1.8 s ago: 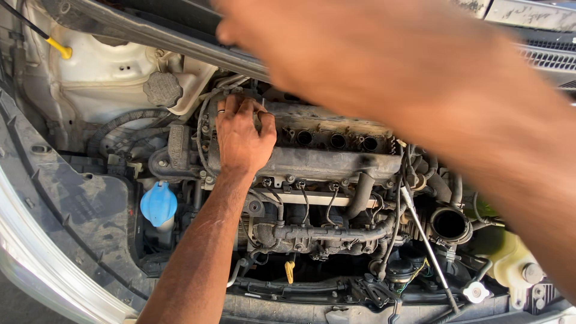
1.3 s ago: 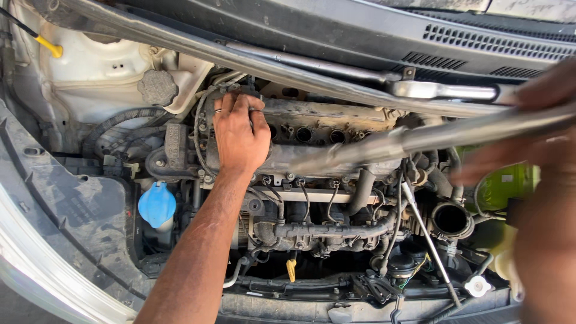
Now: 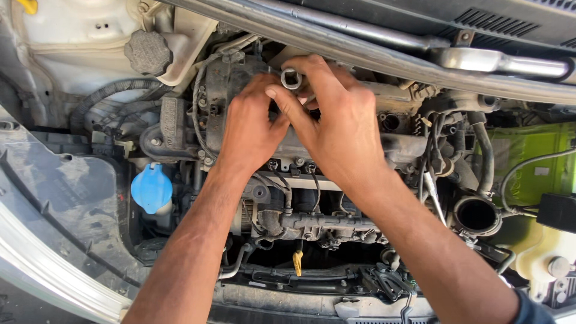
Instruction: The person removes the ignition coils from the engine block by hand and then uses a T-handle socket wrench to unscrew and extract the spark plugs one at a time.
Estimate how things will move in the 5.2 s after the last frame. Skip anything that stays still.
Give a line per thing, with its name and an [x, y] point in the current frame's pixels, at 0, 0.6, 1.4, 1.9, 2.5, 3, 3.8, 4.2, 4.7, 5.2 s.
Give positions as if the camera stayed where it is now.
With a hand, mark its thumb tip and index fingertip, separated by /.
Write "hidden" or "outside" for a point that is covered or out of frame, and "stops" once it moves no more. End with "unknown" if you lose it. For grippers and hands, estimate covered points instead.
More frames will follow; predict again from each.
short chrome socket extension: [291, 79] [291, 67] [299, 74] [314, 82] [312, 105] [304, 95] [375, 193] [483, 157] [423, 198] [501, 126]
long dull steel socket extension: hidden hidden hidden hidden hidden hidden hidden [476, 217] [462, 243] [369, 249]
spark plug socket: hidden [280, 100] [281, 107] [290, 102] [292, 97] [298, 104] [307, 116] [355, 215] [372, 255] [320, 221]
left hand: [282, 112]/[285, 91] [290, 104]/[293, 88] [290, 111]/[285, 91] [294, 111]/[290, 96] [288, 119]/[282, 97] [287, 107]/[279, 104] [284, 130]/[307, 104] [351, 230]/[365, 199] [353, 275]/[381, 240] [334, 262]/[334, 249]
right hand: [272, 91]/[285, 69] [276, 83]/[293, 56] [285, 89]/[292, 81] [300, 88]/[307, 83] [292, 119]/[303, 89] [293, 103]/[306, 99] [371, 183]/[372, 198] [511, 190]/[487, 176] [458, 231]/[438, 212] [518, 168]/[526, 153]

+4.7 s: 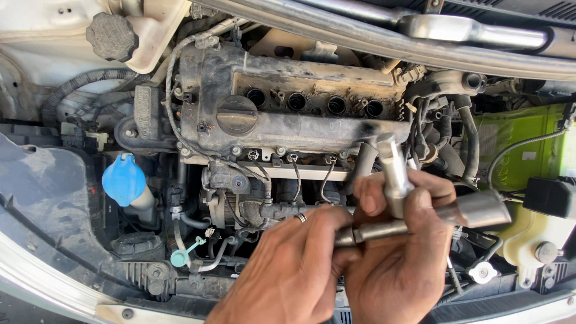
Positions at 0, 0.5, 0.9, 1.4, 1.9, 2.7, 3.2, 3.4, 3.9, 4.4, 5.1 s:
short chrome socket extension: [393, 173] [473, 91] outside [344, 4] stops
long dull steel socket extension: [432, 219] [343, 232] [285, 158] [299, 78] [246, 68] [248, 84] [249, 87] [250, 88] [250, 86] [250, 84] hidden
spark plug socket: [344, 237] [288, 202] [240, 172] [267, 80] [244, 86] [248, 94] hidden hidden hidden hidden hidden
left hand: [325, 258]/[352, 220] [306, 245]/[308, 233] [243, 180]/[258, 154] [213, 54]/[212, 21] [200, 70]/[206, 47] [144, 114]/[127, 103] [143, 113]/[122, 101] [143, 114]/[124, 101] [214, 57]/[198, 59] [204, 75]/[204, 63] [204, 73]/[206, 62]
right hand: [423, 204]/[406, 185] [484, 131]/[493, 114] outside [282, 85]/[295, 71] [258, 83]/[241, 80] [238, 73]/[266, 50] [231, 91]/[270, 92] [281, 102]/[260, 103] [252, 98]/[240, 70] [249, 97]/[262, 73] [262, 101]/[249, 81]

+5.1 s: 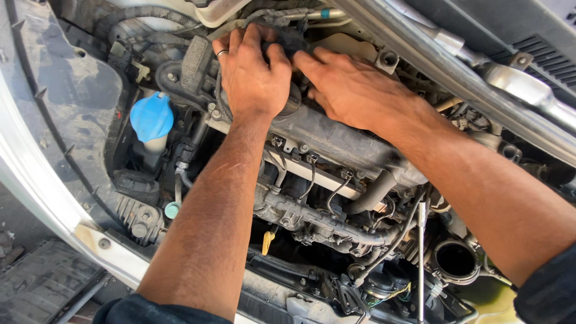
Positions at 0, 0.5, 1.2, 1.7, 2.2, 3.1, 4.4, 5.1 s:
right hand: [312, 97]/[308, 74] [306, 101]/[313, 70] [302, 91]/[320, 64] [307, 91]/[311, 78] [313, 100]/[310, 71] [334, 87]/[312, 79] [304, 88]/[315, 70] [302, 85]/[327, 68]

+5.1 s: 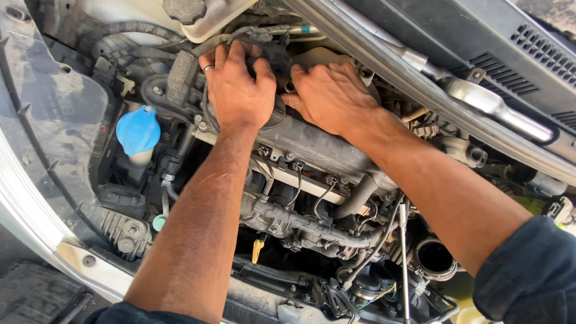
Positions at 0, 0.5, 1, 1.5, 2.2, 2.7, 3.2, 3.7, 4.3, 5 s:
right hand: [283, 99]/[307, 84] [311, 108]/[281, 81] [286, 97]/[305, 83] [299, 105]/[286, 87] [319, 117]/[285, 86] [282, 95]/[300, 84] [288, 107]/[284, 83] [304, 98]/[294, 91] [283, 98]/[299, 85] [285, 98]/[295, 79]

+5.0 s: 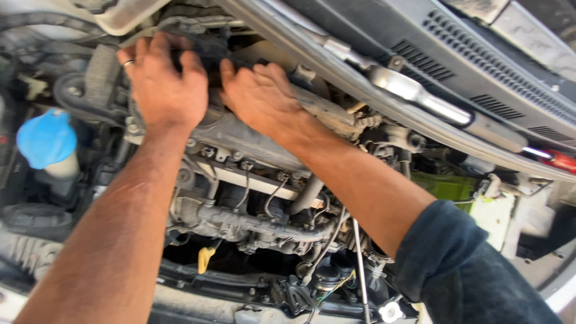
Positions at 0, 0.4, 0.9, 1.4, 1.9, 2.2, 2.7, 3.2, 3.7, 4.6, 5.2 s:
right hand: [221, 93]/[231, 72] [217, 92]/[238, 76] [247, 105]/[216, 74] [246, 103]/[225, 76] [220, 90]/[235, 67] [232, 103]/[226, 74] [247, 93]/[233, 75] [224, 90]/[232, 85] [223, 97]/[223, 63] [238, 104]/[218, 67] [233, 98]/[217, 74]

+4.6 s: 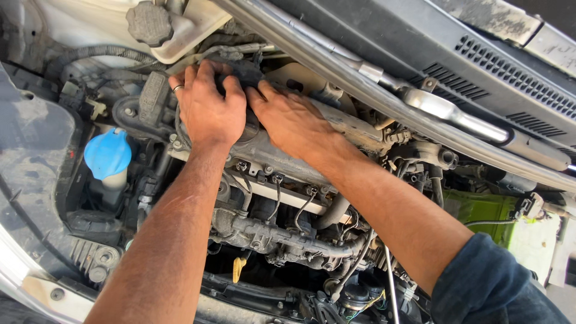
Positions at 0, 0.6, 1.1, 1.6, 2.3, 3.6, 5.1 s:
long dull steel socket extension: hidden hidden hidden [260, 106] [349, 141] hidden hidden
left hand: [227, 83]/[225, 78] [228, 83]/[224, 79] [223, 85]/[226, 77] [223, 86]/[225, 77] [223, 88]/[226, 81] [268, 101]/[265, 97] [267, 100]/[261, 99]
right hand: [270, 126]/[253, 92] [266, 120]/[253, 99] [274, 120]/[259, 107] [273, 123]/[263, 113] [350, 145]/[360, 133] [295, 122]/[321, 108] [295, 132]/[300, 120]

